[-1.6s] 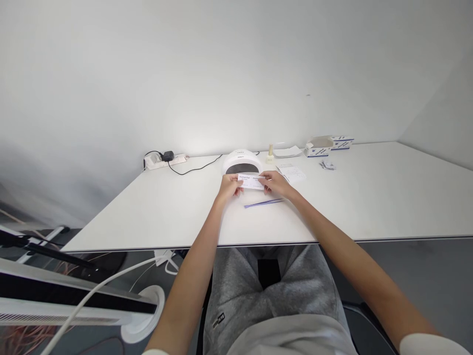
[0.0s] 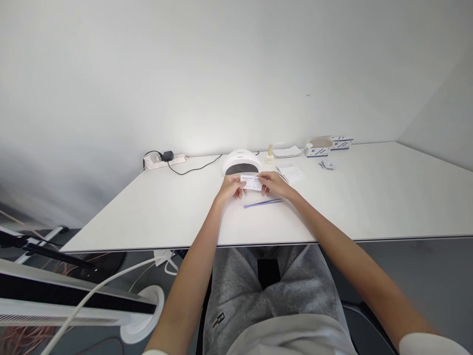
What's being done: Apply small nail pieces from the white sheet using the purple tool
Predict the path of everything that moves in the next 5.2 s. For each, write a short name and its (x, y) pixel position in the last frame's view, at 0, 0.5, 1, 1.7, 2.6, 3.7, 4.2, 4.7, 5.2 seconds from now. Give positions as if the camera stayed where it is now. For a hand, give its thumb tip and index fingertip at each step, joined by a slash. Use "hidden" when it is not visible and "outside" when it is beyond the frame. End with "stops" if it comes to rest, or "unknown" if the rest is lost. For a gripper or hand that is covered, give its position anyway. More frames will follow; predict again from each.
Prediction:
small white printed sachet: (255, 183) (252, 184) (252, 185) (251, 185) (248, 188) (239, 178) (238, 176) (240, 177) (241, 178)
small white printed sachet: (245, 182) (247, 184) (249, 186) (244, 196) hidden (245, 194) (247, 189) stops
left hand: (249, 183)/(248, 184) (251, 182)/(247, 187) (253, 185)/(245, 189) (244, 175)/(240, 181) (250, 183)/(249, 186) (241, 176)/(240, 176) (240, 174)/(239, 175) (242, 176)/(241, 176) (244, 177)/(242, 177)
right hand: (257, 179)/(255, 182) (254, 179)/(252, 182) (255, 181)/(256, 183) (254, 182)/(257, 183) (253, 183)/(254, 187) (246, 197)/(247, 189) (251, 193)/(249, 185) (250, 187)/(252, 187) (251, 185)/(252, 187)

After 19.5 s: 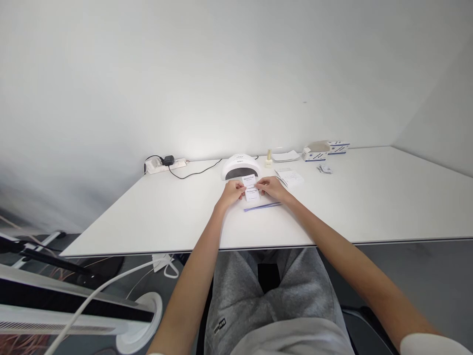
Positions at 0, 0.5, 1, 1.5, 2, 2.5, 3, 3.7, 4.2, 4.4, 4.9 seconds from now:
small white printed sachet: (249, 181) (250, 182) (248, 182) (248, 183) (248, 183) (251, 183) (252, 188) (247, 195) stops
small white printed sachet: (252, 194) (253, 195) (264, 179) (295, 166) (305, 173) stops
right hand: (256, 186)/(257, 189) (255, 191)/(256, 190) (270, 176)/(266, 172) (299, 167)/(301, 164) (314, 172)/(319, 169) (296, 165)/(294, 163) (255, 185)/(257, 187) (251, 191)/(253, 195) (253, 194)/(257, 197) (252, 193)/(258, 197) (253, 191)/(254, 198)

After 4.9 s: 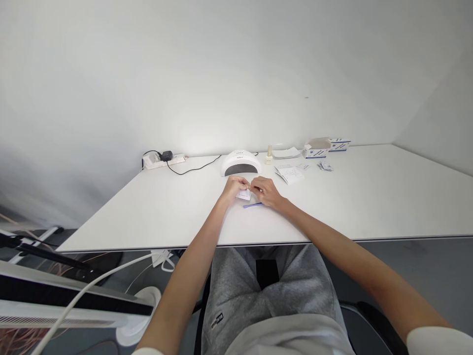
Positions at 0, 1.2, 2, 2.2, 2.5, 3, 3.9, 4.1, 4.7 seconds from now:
small white printed sachet: (244, 194) (249, 179) (245, 181) (244, 183) (246, 187) (244, 191) (242, 193) (242, 193) (242, 187)
left hand: (249, 187)/(249, 187) (249, 178)/(244, 174) (245, 176)/(243, 176) (245, 177)/(244, 177) (248, 180)/(248, 180) (249, 183)/(249, 186) (245, 185)/(245, 186) (246, 186)/(246, 185) (247, 180)/(244, 182)
right hand: (252, 186)/(253, 194) (254, 175)/(258, 181) (249, 181)/(251, 184) (249, 182)/(250, 187) (250, 182)/(251, 184) (249, 186)/(252, 192) (247, 186)/(253, 194) (249, 186)/(250, 194) (253, 183)/(250, 188)

